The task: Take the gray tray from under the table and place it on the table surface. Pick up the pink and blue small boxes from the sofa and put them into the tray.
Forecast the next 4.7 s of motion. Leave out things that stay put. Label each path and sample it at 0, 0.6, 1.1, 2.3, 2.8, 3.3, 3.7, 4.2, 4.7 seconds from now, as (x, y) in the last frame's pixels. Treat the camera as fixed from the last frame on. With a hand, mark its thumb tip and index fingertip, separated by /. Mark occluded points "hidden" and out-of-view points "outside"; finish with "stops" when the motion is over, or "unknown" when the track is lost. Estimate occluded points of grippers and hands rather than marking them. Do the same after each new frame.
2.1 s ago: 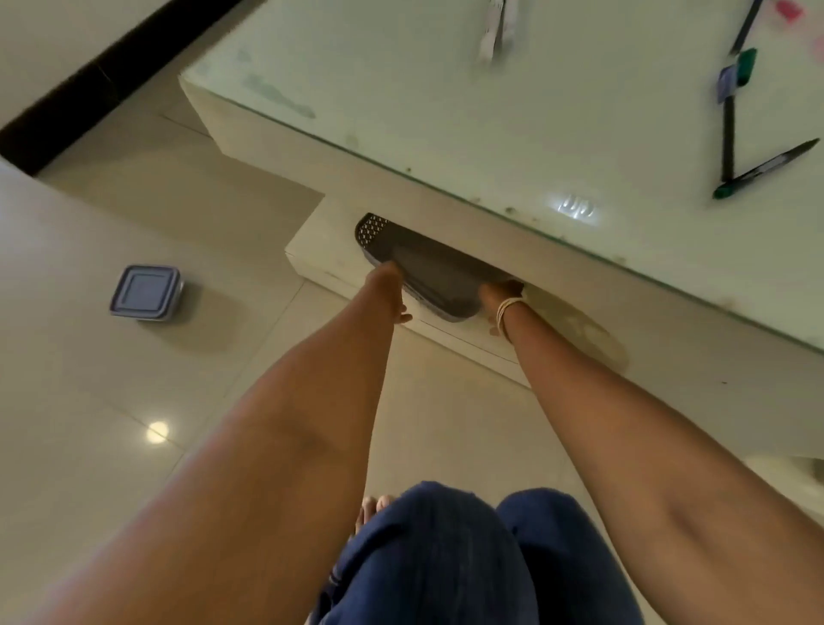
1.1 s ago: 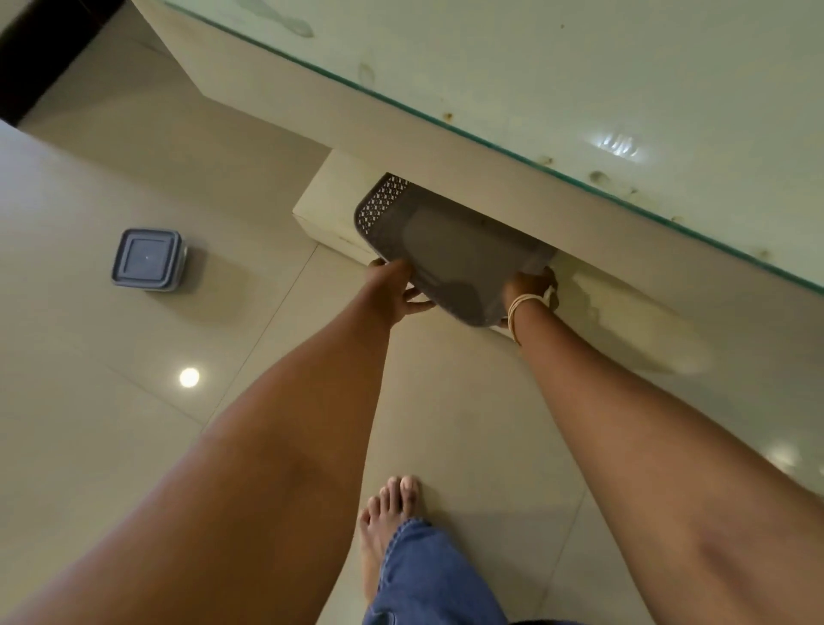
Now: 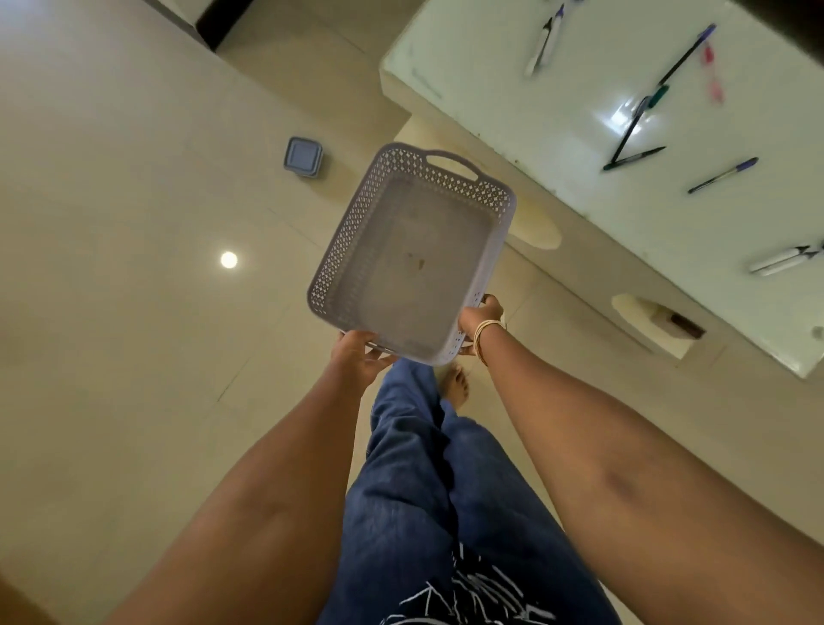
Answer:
gray perforated plastic tray: (413, 254) (446, 115) (438, 40) (459, 33) stops
left hand: (380, 346)/(372, 325) (390, 199)/(386, 183) (408, 94)/(398, 93) (440, 55)/(442, 68) (436, 59)/(444, 71) outside outside outside outside
right hand: (465, 323)/(472, 299) (495, 196)/(491, 173) (495, 81)/(492, 68) (507, 55)/(519, 60) (519, 88)/(524, 92) outside outside outside outside

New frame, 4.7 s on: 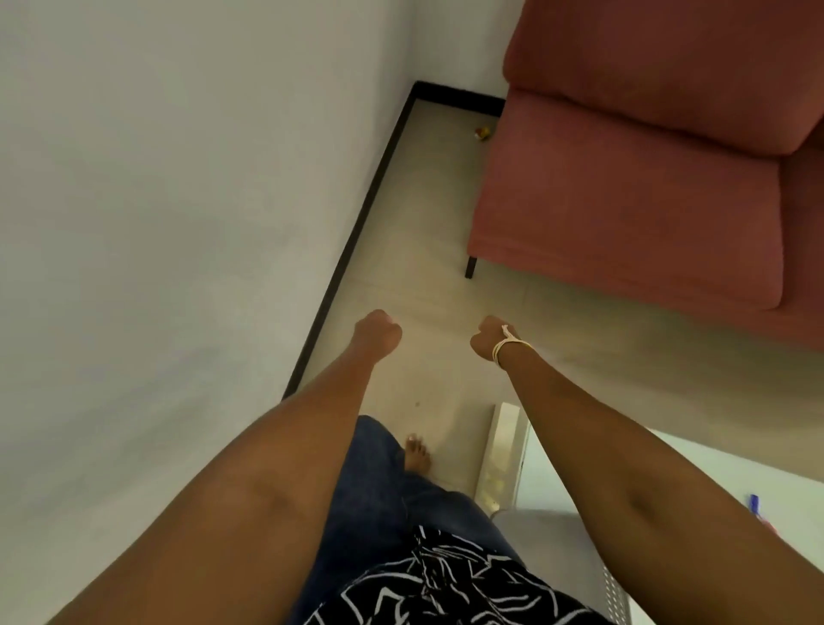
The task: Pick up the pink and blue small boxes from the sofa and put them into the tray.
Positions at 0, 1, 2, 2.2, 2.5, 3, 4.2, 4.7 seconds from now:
small pink box: outside outside outside outside outside outside (733, 289) (653, 348)
left hand: (393, 330)/(392, 319) (611, 169)/(605, 164) (794, 190)/(772, 185) (792, 208)/(770, 198) (770, 226)/(757, 202) (778, 222)/(754, 218) (692, 262)/(680, 265) (615, 269)/(616, 273)
right hand: (482, 335)/(486, 326) (689, 201)/(681, 210) outside outside outside outside (725, 299)/(728, 298) (633, 343)/(633, 350)

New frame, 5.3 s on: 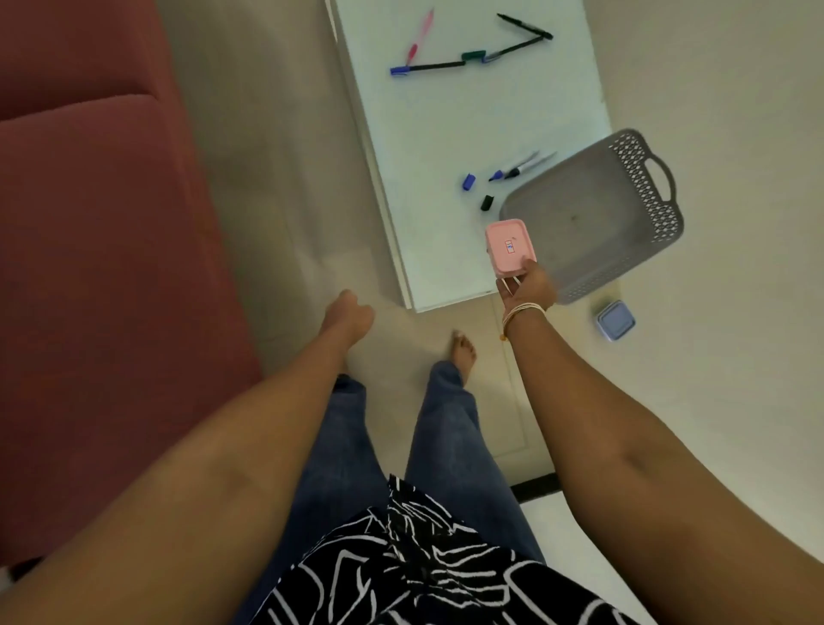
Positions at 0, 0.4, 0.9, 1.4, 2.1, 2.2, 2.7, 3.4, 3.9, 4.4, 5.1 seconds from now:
small pink box: (510, 247) (550, 226) (528, 227) stops
left hand: (366, 309)/(354, 301) (447, 307)/(432, 299) (446, 294)/(431, 288) (383, 284)/(367, 269) (75, 153)/(21, 118) (48, 106)/outside outside outside outside outside outside
right hand: (517, 266)/(517, 264) (559, 240)/(554, 239) (541, 240)/(538, 237) (481, 250)/(503, 230) (179, 163)/(179, 135) (156, 123)/(155, 98) outside outside outside outside outside

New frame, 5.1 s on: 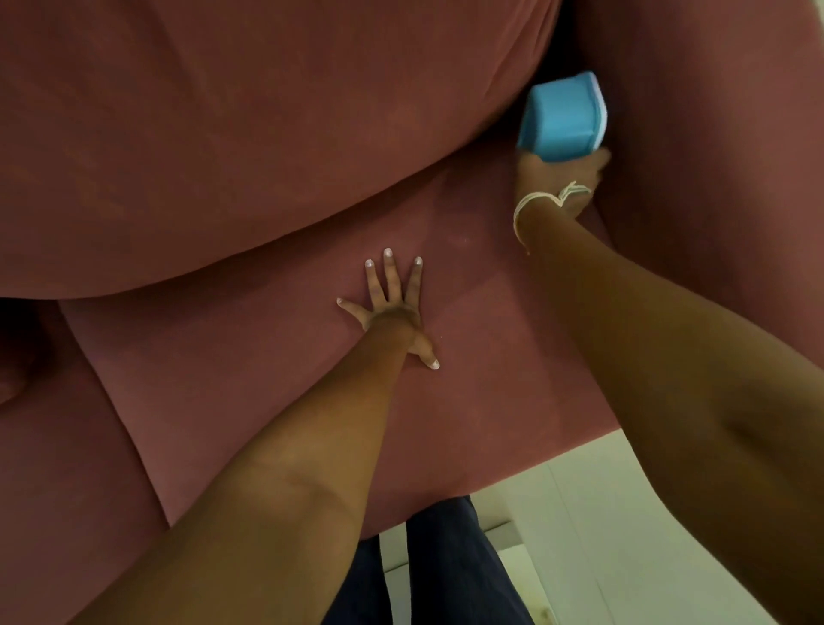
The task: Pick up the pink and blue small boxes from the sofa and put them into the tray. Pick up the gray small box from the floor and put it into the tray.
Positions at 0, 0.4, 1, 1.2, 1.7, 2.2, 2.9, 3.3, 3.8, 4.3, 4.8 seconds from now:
blue box with pale lid: (564, 119) (453, 323) (346, 580) outside outside outside outside outside outside outside outside
left hand: (440, 373)/(415, 261) (403, 331)/(405, 328) outside/(337, 608) outside outside outside outside outside outside outside outside
right hand: (521, 151)/(575, 159) (434, 383)/(473, 354) outside outside outside outside outside outside outside outside outside

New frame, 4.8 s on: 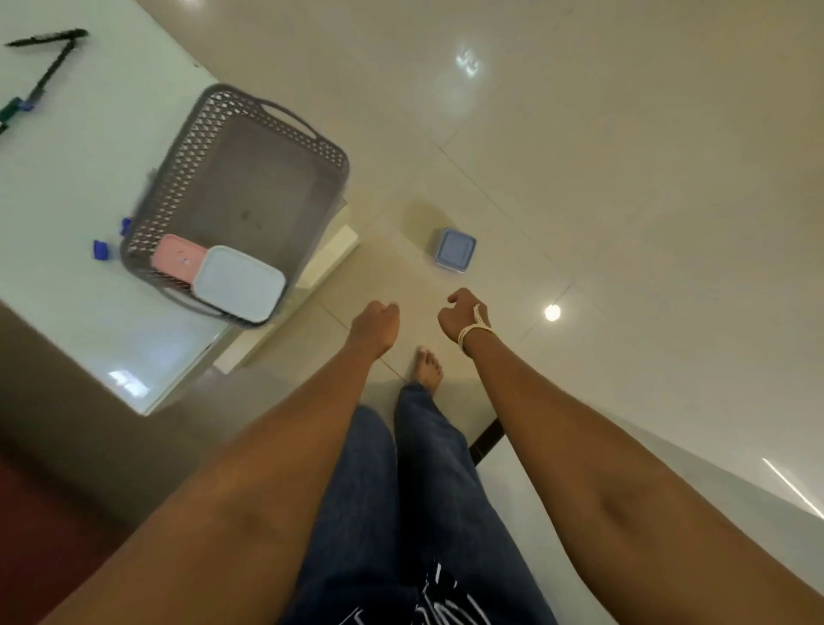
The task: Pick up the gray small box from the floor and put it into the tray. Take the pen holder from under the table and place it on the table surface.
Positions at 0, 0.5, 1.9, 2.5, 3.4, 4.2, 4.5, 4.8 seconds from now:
small square gray box: (455, 250) (455, 250) (380, 261) (263, 214) (260, 229) stops
left hand: (393, 301)/(387, 311) (432, 261)/(427, 266) (366, 295)/(363, 298) (190, 283)/(199, 284) (192, 251)/(183, 249) (245, 20)/(227, 51) outside/(183, 21) outside
right hand: (452, 312)/(454, 300) (465, 273)/(477, 268) (422, 260)/(418, 235) (283, 193)/(294, 176) (276, 186)/(288, 182) outside outside outside

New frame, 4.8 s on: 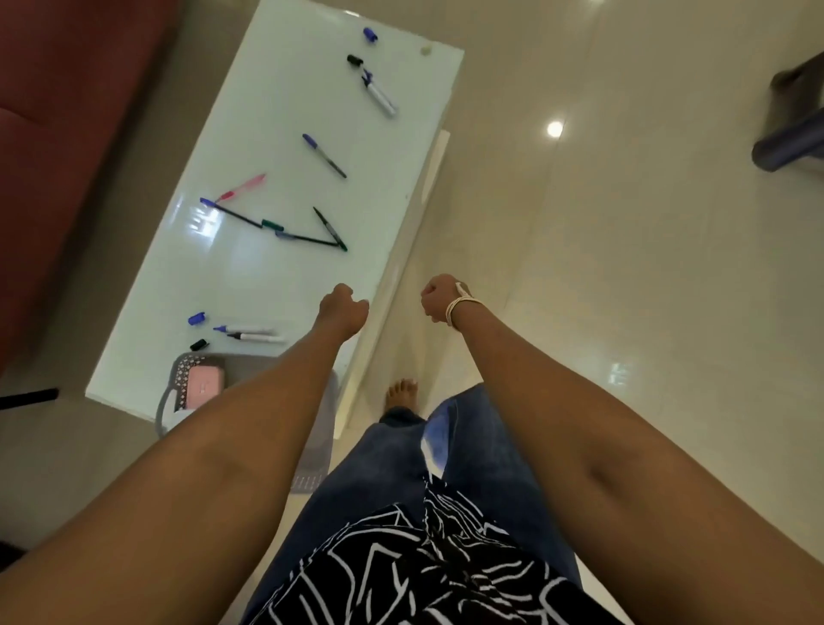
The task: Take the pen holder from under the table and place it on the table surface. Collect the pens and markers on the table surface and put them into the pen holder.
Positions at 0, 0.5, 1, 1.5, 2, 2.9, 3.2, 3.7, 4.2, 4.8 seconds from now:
brown compartmented pen holder: hidden hidden (449, 115) (449, 115) (427, 133) (524, 100) (483, 107) (370, 120) (352, 116) (352, 128)
white marker with black tip: (379, 98) (379, 98) (379, 98) (379, 98) (379, 98) (379, 98) (379, 98) (379, 98) (379, 98) (366, 82)
left hand: (367, 295)/(351, 287) (472, 164)/(449, 171) (508, 91)/(487, 98) (456, 117)/(436, 99) (447, 119)/(430, 107) (523, 126)/(495, 144) (487, 113)/(459, 134) (380, 135)/(356, 136) (350, 115)/(343, 121) (356, 56)/(351, 58)
right hand: (432, 296)/(429, 298) (527, 156)/(525, 167) (557, 102)/(547, 113) (479, 149)/(473, 154) (419, 138)/(429, 142) (546, 116)/(545, 116) (504, 116)/(502, 123) (391, 131)/(394, 135) (388, 105)/(392, 121) (349, 52)/(349, 50)

